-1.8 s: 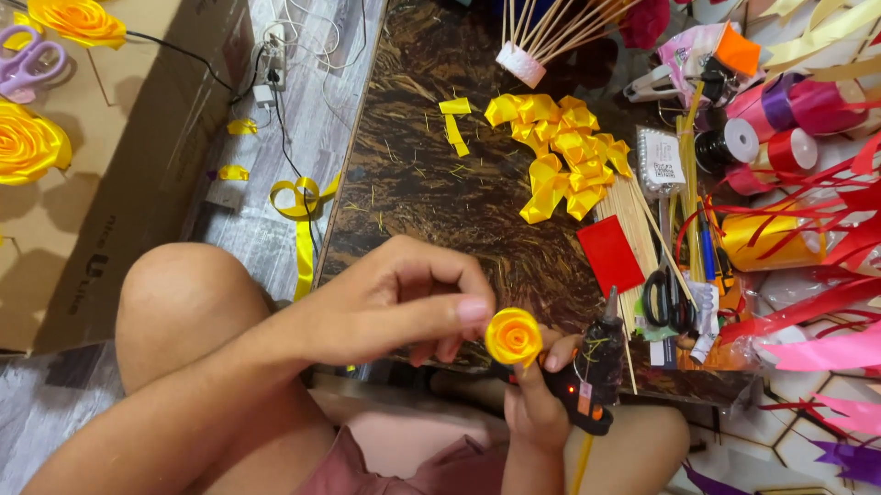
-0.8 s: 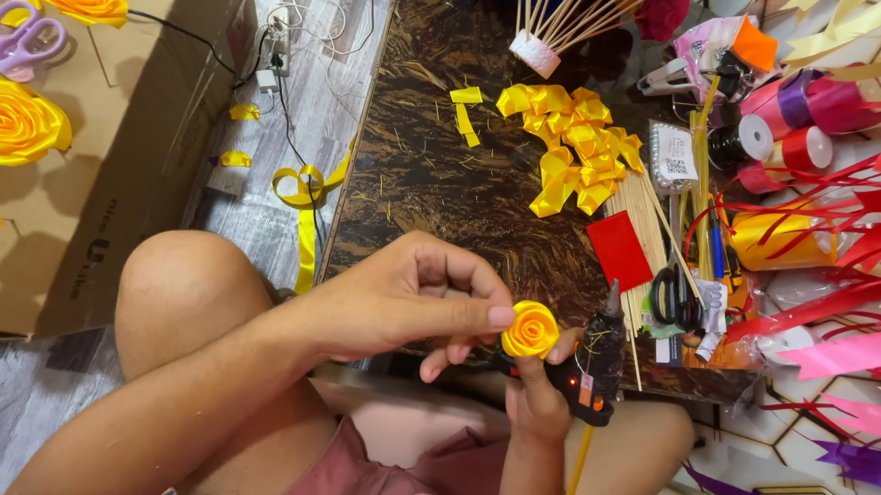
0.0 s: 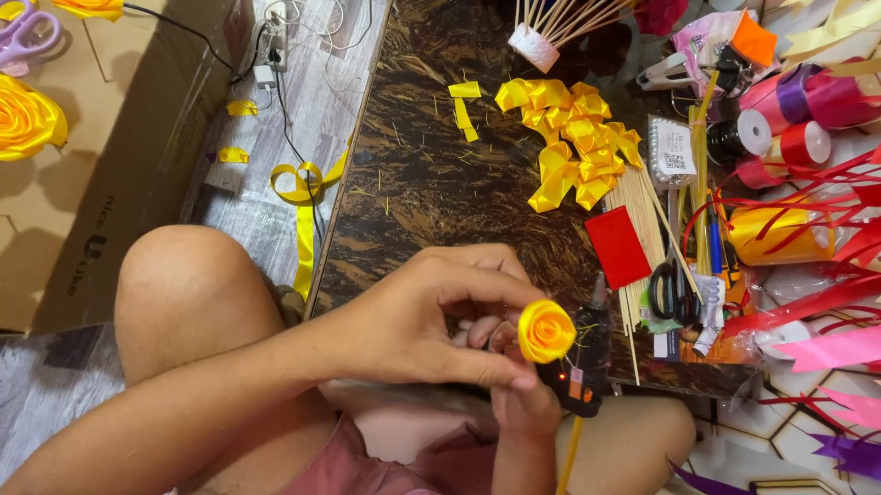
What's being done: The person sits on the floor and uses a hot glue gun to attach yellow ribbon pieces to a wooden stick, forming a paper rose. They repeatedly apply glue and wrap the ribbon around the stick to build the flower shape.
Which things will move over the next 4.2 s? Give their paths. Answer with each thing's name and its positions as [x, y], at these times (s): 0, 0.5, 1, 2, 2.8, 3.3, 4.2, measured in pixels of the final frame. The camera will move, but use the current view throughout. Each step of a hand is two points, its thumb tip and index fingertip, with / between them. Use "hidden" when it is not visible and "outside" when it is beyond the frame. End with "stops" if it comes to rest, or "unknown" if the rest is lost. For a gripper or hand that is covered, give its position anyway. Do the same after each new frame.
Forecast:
yellow ribbon rose on wooden stick: [545, 331] [534, 336] [445, 117] [524, 127] [495, 264] [476, 240] [478, 248]
black hot glue gun: [585, 357] [576, 359] [603, 339] [591, 341] [601, 312] [536, 404] [521, 400]
folded yellow ribbon petal: hidden hidden hidden hidden [502, 316] [476, 296] [475, 298]
left hand: [526, 384]/[556, 319] [528, 369]/[553, 330] [442, 151]/[449, 140] [539, 172]/[526, 170] [513, 321]/[526, 304] [480, 277]/[483, 292] [477, 283]/[472, 297]
right hand: [519, 351]/[503, 347] [509, 351]/[496, 323] [551, 328]/[563, 336] [539, 331]/[554, 340] [526, 308]/[553, 318] [491, 379]/[500, 400] [485, 378]/[491, 401]

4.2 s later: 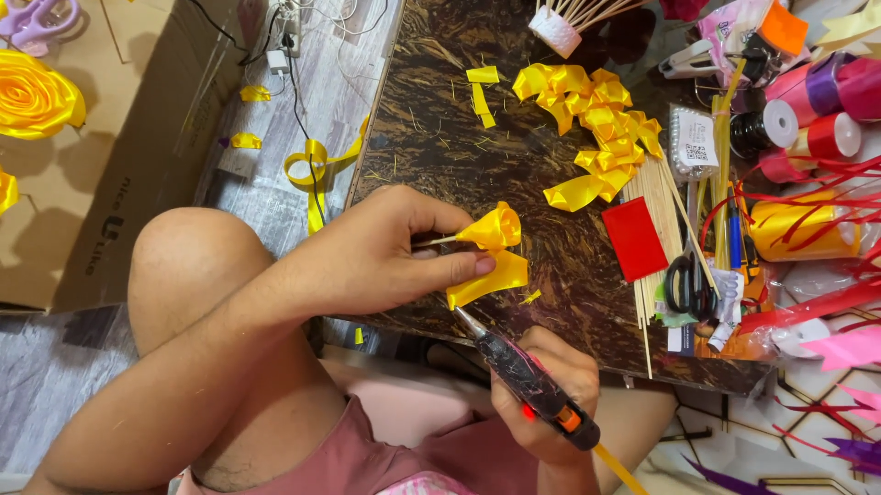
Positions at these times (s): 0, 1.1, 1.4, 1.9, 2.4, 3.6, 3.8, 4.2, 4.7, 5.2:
yellow ribbon rose on wooden stick: [493, 228] [492, 235] [492, 239] [489, 239] [463, 138] [537, 219] [538, 220] [518, 240] [489, 249] [495, 261]
black hot glue gun: [531, 382] [556, 366] [558, 364] [566, 340] [515, 306] [604, 361] [613, 363] [609, 374] [594, 371] [589, 377]
folded yellow ribbon petal: [489, 279] [478, 285] [475, 288] [484, 300] [517, 224] [446, 158] [461, 192] [459, 251] [454, 258] [464, 260]
left hand: [491, 263]/[485, 278] [492, 269]/[473, 286] [492, 275]/[484, 286] [487, 284]/[495, 290] [491, 213]/[490, 207] [428, 143]/[420, 80] [448, 177]/[461, 162] [462, 217]/[485, 223] [457, 207]/[493, 233] [467, 222]/[506, 238]
right hand: [496, 360]/[500, 383] [519, 348]/[520, 364] [522, 344]/[534, 375] [524, 333]/[531, 311] [440, 292]/[439, 278] [518, 353]/[563, 364] [525, 349]/[571, 362] [519, 350]/[569, 367] [514, 346]/[557, 367] [514, 346]/[552, 370]

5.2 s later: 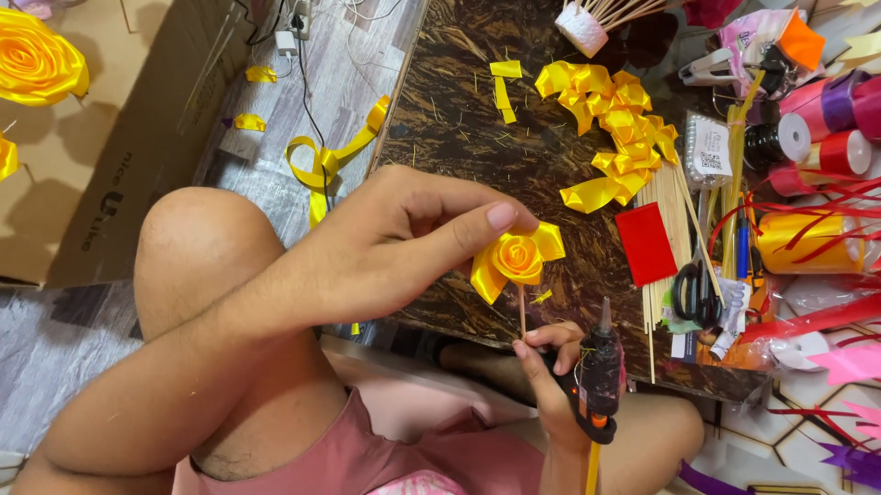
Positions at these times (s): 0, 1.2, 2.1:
yellow ribbon rose on wooden stick: [518, 257] [535, 265] [551, 287]
black hot glue gun: [599, 378] [604, 382] [612, 397]
folded yellow ribbon petal: [501, 254] [565, 253] [595, 275]
left hand: [512, 215]/[541, 234] [528, 296]/[566, 233] [543, 304]/[589, 254]

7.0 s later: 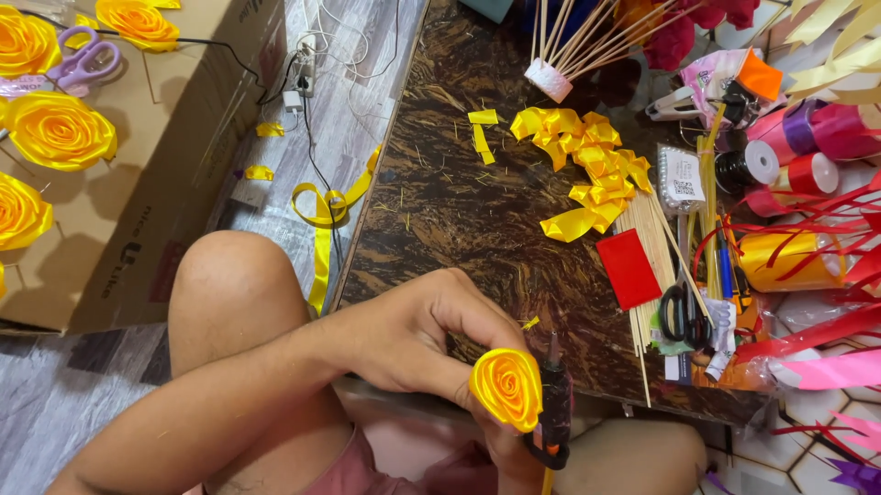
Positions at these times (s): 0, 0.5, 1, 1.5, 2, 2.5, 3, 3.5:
yellow ribbon rose on wooden stick: [507, 388] [508, 384] [501, 388] [522, 355] [515, 323] [525, 347] [525, 318] [525, 350]
black hot glue gun: hidden hidden [555, 406] [557, 410] [553, 404] [545, 400] [549, 389] [558, 392]
left hand: [498, 410]/[529, 404] [497, 415]/[540, 407] [488, 404]/[522, 390] [516, 391]/[529, 400] [526, 372]/[551, 356] [529, 417]/[551, 387] [548, 359]/[544, 374] [534, 388]/[547, 383]

